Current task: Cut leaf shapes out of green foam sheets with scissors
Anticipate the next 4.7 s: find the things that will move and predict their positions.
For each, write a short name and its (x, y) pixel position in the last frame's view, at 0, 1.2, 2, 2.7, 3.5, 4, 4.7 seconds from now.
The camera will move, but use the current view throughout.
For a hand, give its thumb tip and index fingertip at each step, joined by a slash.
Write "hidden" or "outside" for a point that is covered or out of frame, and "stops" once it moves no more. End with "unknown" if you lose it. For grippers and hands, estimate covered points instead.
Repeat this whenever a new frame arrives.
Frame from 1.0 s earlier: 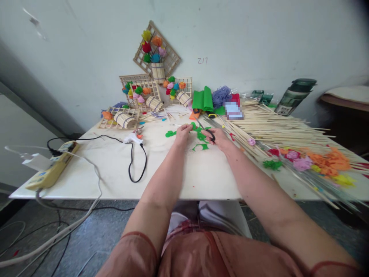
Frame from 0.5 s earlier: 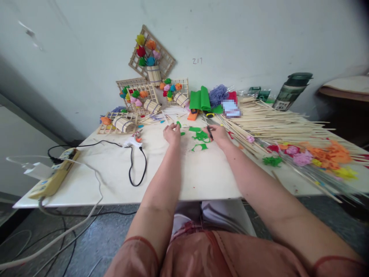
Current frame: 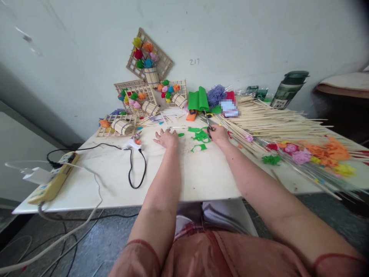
black-handled scissors: hidden (211, 122) (203, 119) (203, 121) (197, 126) (198, 128) (199, 131)
green foam piece: (194, 130) (197, 131) (195, 130) (194, 131) (190, 128) (188, 127) (186, 126)
left hand: (175, 131)/(172, 130) (196, 138)/(199, 135) (198, 139)/(199, 134) (198, 139)/(198, 133) (195, 128)/(193, 132) (192, 125)/(190, 129) (189, 125)/(188, 127)

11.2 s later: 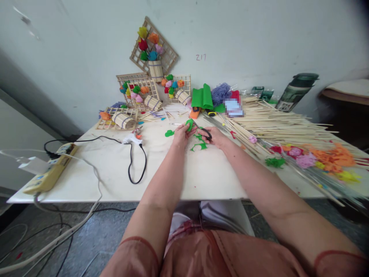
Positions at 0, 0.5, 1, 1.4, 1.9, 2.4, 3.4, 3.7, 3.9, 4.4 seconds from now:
black-handled scissors: (202, 131) (201, 131) (211, 130) (207, 132) (203, 137) (203, 135) (203, 135) (203, 135) (203, 135) (202, 138)
left hand: (190, 124)/(189, 125) (189, 124)/(189, 123) (185, 124)/(187, 122) (188, 120)/(188, 120) (195, 117)/(194, 120) (196, 118)/(195, 121) (197, 117)/(195, 122) (196, 117)/(195, 121) (195, 116)/(193, 120) (194, 119)/(191, 122)
right hand: (195, 131)/(200, 134) (193, 130)/(201, 135) (201, 132)/(205, 133) (206, 136)/(209, 133) (204, 141)/(207, 138) (226, 112)/(239, 105) (225, 111)/(237, 102) (225, 106)/(234, 101) (216, 111)/(218, 110) (203, 140)/(207, 136)

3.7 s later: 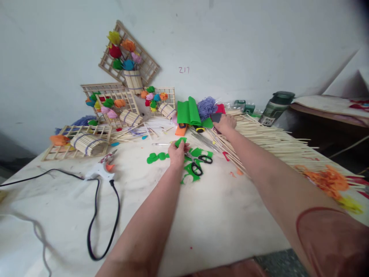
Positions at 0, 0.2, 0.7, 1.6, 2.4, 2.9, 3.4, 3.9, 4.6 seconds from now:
black-handled scissors: (194, 159) (194, 159) (192, 164) (201, 148) (205, 159) (201, 161) (200, 160) (202, 161) (199, 159)
green foam piece: (180, 142) (178, 142) (177, 144) (174, 148) (174, 150) (178, 151) (179, 151) stops
left hand: (185, 138)/(183, 142) (183, 137)/(181, 141) (182, 141)/(179, 145) (177, 147)/(178, 148) (179, 148)/(178, 148) (182, 149)/(180, 151) (183, 151)/(181, 151) stops
right hand: (213, 122)/(222, 117) (205, 129)/(207, 127) (195, 166)/(198, 159) (198, 154)/(196, 148) (202, 158)/(202, 163) (199, 159)/(199, 166) (197, 158)/(198, 165) (200, 156)/(200, 166) (197, 155)/(196, 163)

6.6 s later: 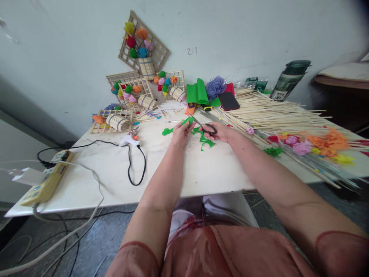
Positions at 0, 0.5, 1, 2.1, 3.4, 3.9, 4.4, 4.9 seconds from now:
right hand: (200, 126)/(202, 131) (198, 126)/(202, 131) (197, 128)/(202, 133) (197, 133)/(201, 135) stops

